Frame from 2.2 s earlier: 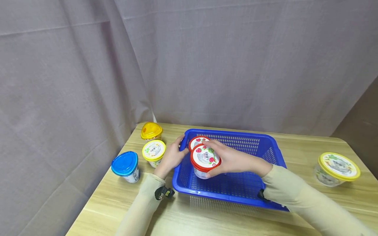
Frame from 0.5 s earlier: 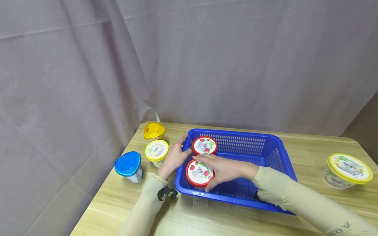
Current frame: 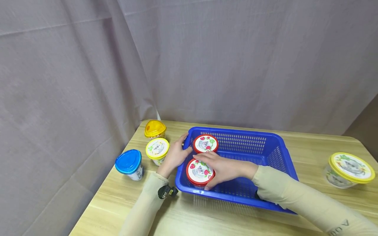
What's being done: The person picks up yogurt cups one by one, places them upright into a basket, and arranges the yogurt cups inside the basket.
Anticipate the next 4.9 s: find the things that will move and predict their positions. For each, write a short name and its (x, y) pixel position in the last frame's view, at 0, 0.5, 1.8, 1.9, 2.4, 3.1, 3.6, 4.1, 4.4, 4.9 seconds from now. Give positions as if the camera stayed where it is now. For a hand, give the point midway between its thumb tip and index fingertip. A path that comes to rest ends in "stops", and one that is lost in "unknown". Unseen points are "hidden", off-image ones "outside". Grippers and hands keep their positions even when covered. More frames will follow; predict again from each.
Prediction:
right hand: (205, 171) (206, 171) (216, 156) (219, 153) (234, 145) (256, 139) (276, 136) (298, 132) (312, 133) (332, 137)

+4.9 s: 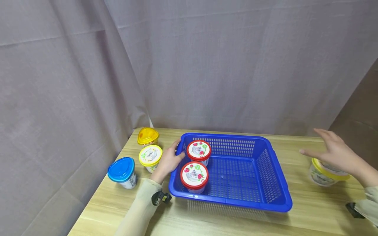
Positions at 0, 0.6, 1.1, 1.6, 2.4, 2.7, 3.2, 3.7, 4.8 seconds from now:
yellow-lidded round yogurt cup: (327, 172) (327, 172) (327, 172) (331, 170) (329, 171) (329, 171) (328, 171) (326, 171) (309, 148)
right hand: (313, 138) (338, 150) (348, 160) (345, 163) (341, 163) (336, 165) (337, 166) (329, 169) (330, 141)

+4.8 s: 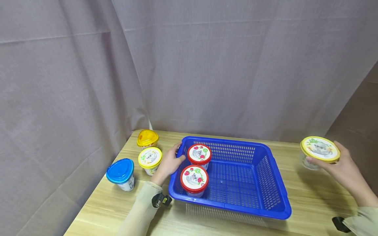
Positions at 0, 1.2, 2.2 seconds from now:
yellow-lidded round yogurt cup: (318, 152) (287, 128) hidden
right hand: (329, 149) (298, 126) unknown

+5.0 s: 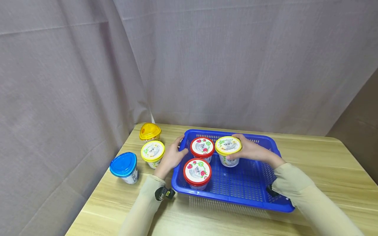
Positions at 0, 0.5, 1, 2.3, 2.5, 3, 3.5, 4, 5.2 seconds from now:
right hand: (235, 145) (234, 148) (234, 150) (234, 150) (234, 149) (236, 145) (240, 140) (248, 138) (271, 136)

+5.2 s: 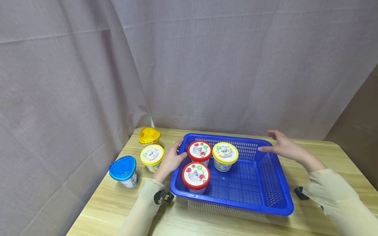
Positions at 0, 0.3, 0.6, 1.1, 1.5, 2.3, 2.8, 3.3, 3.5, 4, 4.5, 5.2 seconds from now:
left hand: (192, 145) (191, 145) (191, 145) (191, 144) (191, 144) (192, 144) (191, 143) (180, 139) (171, 136) (146, 137) (133, 145) (125, 160)
right hand: (269, 140) (273, 142) (274, 147) (274, 152) stops

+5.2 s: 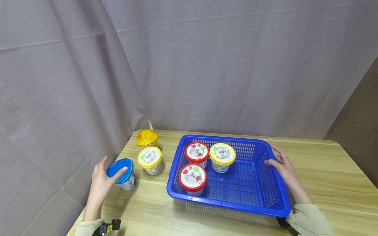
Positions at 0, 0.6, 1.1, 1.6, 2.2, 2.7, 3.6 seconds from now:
blue-lidded yogurt cup: (122, 174) (122, 174) (122, 174) (121, 170) (116, 151) (131, 136) hidden
left hand: (122, 163) (126, 167) (126, 168) (124, 164) (120, 145) (134, 131) unknown

